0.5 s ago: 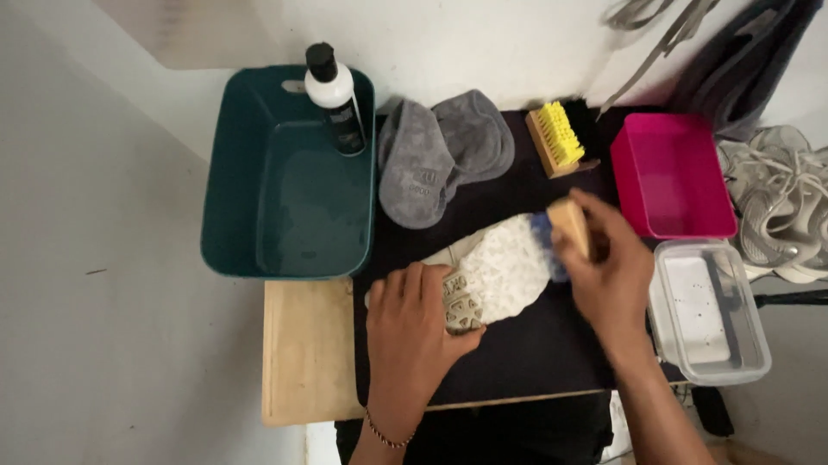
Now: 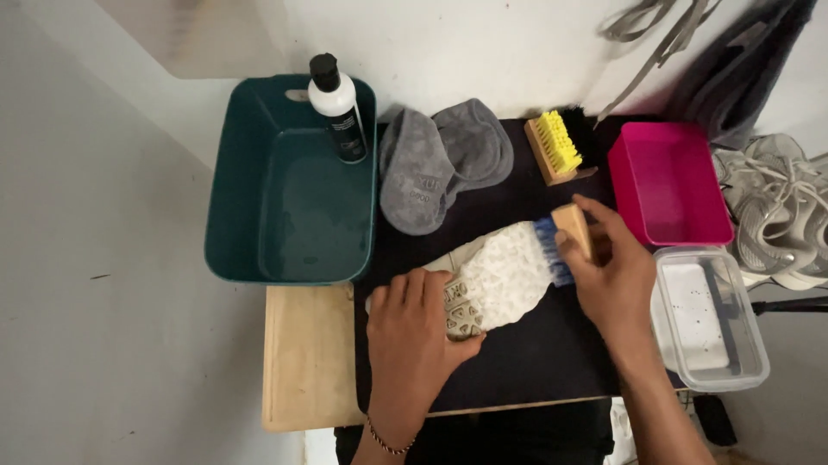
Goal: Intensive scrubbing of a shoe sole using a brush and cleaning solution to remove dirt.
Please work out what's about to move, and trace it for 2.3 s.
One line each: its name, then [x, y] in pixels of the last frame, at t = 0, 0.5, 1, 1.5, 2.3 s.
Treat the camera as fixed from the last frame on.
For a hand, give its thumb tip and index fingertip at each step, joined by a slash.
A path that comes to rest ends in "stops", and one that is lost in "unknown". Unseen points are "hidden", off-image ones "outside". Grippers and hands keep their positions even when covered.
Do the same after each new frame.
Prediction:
wooden scrub brush with blue bristles: [565, 240] [564, 239] [538, 228] [529, 225] [503, 271]
right hand: [563, 234]/[576, 196] [563, 233]/[574, 197] [536, 248]/[543, 196] [524, 236]/[534, 189] [499, 278]/[505, 238]

